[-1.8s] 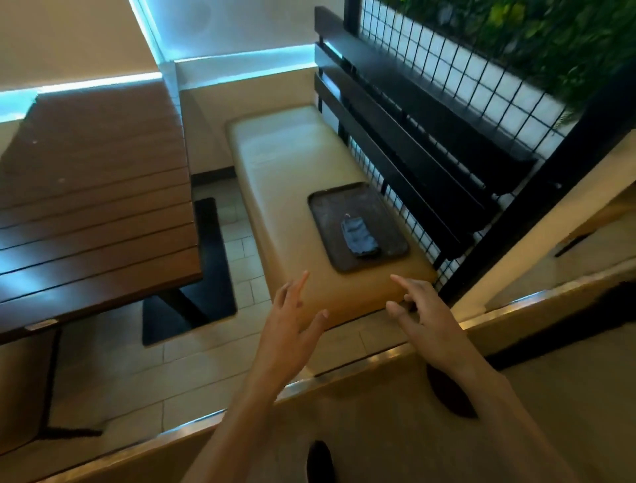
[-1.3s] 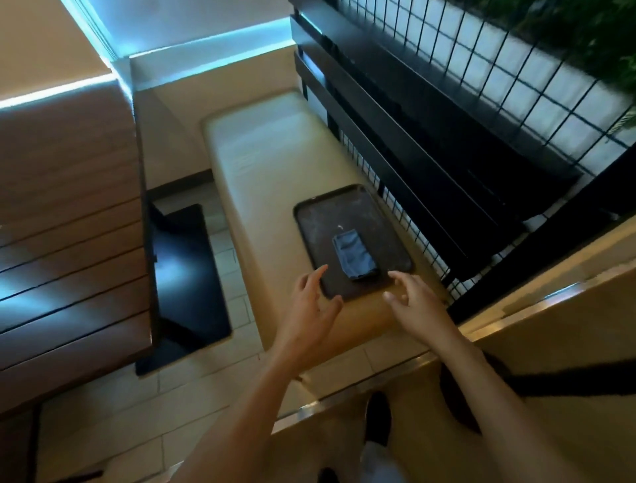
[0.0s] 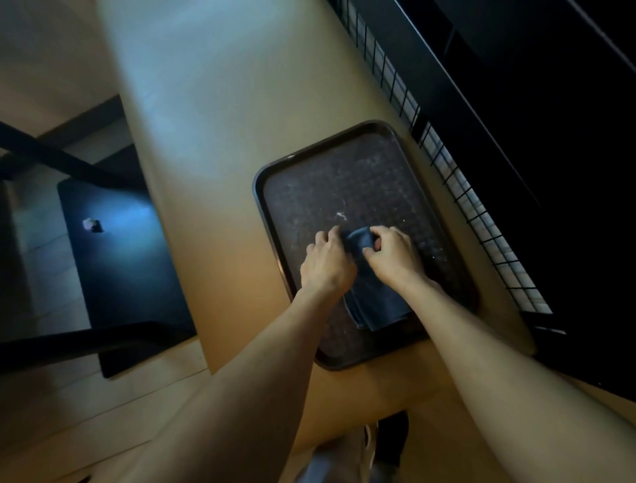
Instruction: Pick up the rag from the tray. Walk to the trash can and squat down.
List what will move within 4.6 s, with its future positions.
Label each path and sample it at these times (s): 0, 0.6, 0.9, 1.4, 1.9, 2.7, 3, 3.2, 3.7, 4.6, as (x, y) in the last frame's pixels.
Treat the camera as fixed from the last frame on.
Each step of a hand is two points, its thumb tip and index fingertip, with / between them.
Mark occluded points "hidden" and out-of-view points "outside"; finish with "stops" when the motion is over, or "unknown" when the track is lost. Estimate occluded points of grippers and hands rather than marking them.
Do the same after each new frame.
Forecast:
blue rag: (372, 282) (360, 292) (345, 428) hidden hidden hidden hidden hidden hidden hidden
left hand: (347, 252)/(340, 230) (345, 316)/(342, 298) outside unknown
right hand: (365, 246)/(369, 230) (380, 308)/(371, 297) outside/(375, 449) unknown

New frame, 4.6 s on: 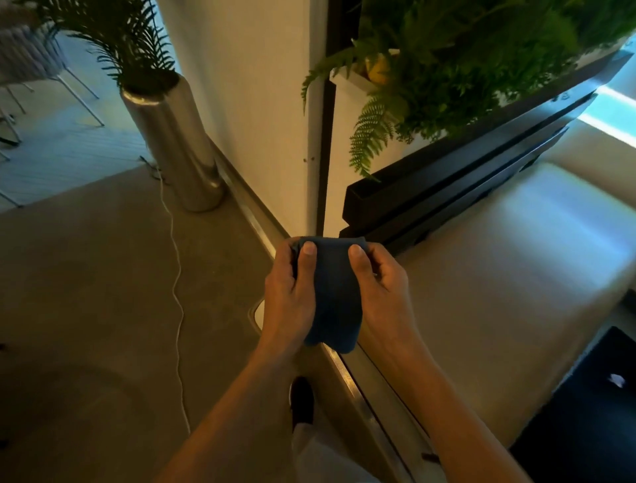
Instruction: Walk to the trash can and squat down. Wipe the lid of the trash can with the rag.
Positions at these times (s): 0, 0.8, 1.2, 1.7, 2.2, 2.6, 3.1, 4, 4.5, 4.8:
blue rag: (334, 293) (282, 159) (250, 151) (229, 198) (199, 219) (186, 208) (217, 272) (250, 290) (257, 301) (263, 298)
left hand: (308, 246)/(315, 245) (272, 125)/(279, 131) (250, 124)/(256, 126) (225, 188)/(241, 183) (191, 228)/(213, 201) (178, 206)/(197, 195) (221, 263)/(226, 258) (252, 284)/(258, 278) (256, 308)/(264, 298) (263, 301)/(271, 292)
right hand: (354, 253)/(344, 250) (300, 131)/(299, 140) (273, 129)/(276, 138) (252, 180)/(257, 186) (221, 208)/(226, 213) (211, 204)/(212, 213) (239, 270)/(238, 270) (288, 310)/(295, 308) stops

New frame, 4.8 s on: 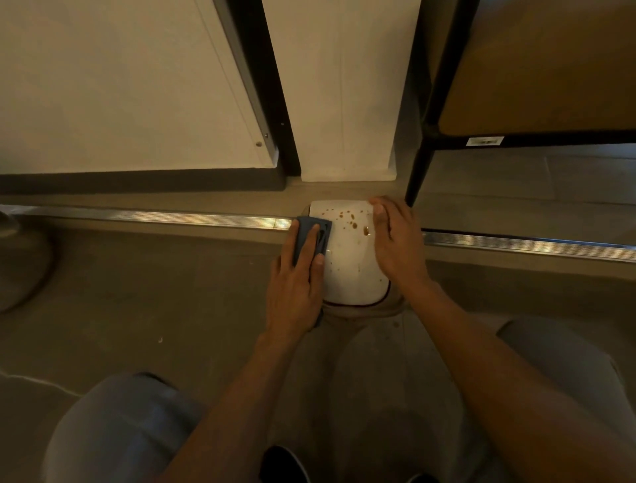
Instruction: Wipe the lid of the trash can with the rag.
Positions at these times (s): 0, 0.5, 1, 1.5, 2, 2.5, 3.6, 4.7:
blue rag: (312, 253) (316, 241) (314, 243) (308, 256) (316, 245) (314, 241) (309, 251) (311, 268)
left hand: (319, 257)/(314, 225) (315, 212)/(316, 196) (316, 208)/(315, 193) (316, 249)/(308, 227) (324, 208)/(331, 196) (315, 198)/(320, 190) (311, 212)/(313, 195) (325, 269)/(316, 239)

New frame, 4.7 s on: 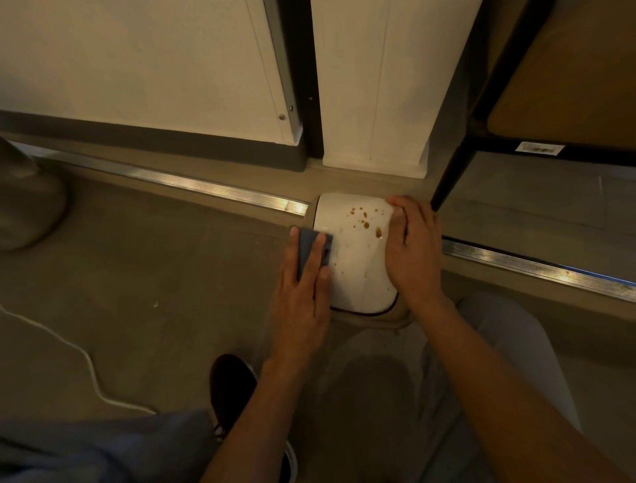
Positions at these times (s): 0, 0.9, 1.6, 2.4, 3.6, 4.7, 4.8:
blue rag: (312, 263) (322, 217) (319, 208) (321, 206) (304, 252) (310, 260) (306, 258)
left hand: (328, 267)/(323, 231) (333, 188)/(341, 181) (328, 187)/(335, 184) (327, 186)/(337, 183) (318, 260)/(318, 237) (332, 264)/(332, 245) (322, 258)/(321, 240)

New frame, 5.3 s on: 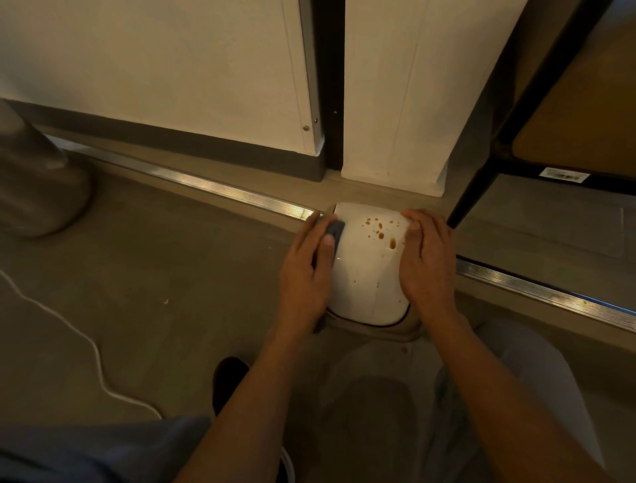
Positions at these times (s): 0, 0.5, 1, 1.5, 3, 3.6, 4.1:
blue rag: (324, 264) (318, 286) (323, 263) (338, 285) (348, 308) (351, 314) (358, 314)
left hand: (330, 237)/(332, 216) (304, 241)/(318, 244) (336, 267)/(332, 233) (346, 294)/(350, 277) (355, 311)/(357, 296) (358, 313)/(357, 299) (368, 309)/(362, 304)

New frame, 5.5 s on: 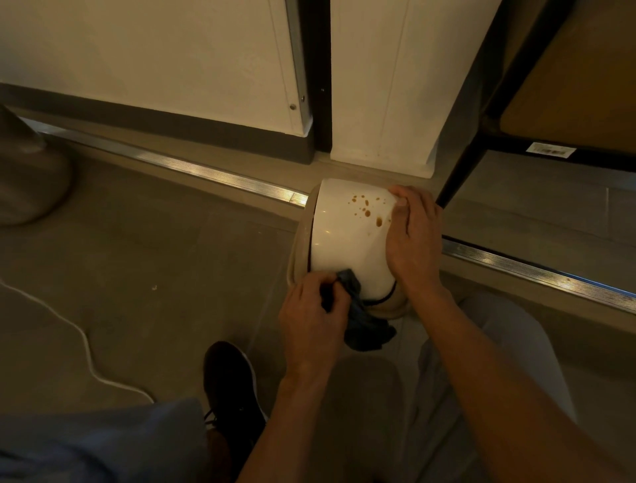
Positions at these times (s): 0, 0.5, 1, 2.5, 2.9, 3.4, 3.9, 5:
blue rag: (358, 317) (279, 246) (313, 257) (328, 204) (329, 204) (328, 207) (325, 215) (326, 216)
left hand: (340, 287)/(335, 278) (227, 221)/(225, 219) (308, 257)/(304, 243) (375, 173)/(377, 187) (378, 179)/(372, 193) (376, 177)/(365, 192) (359, 172)/(357, 179) (339, 171)/(345, 174)

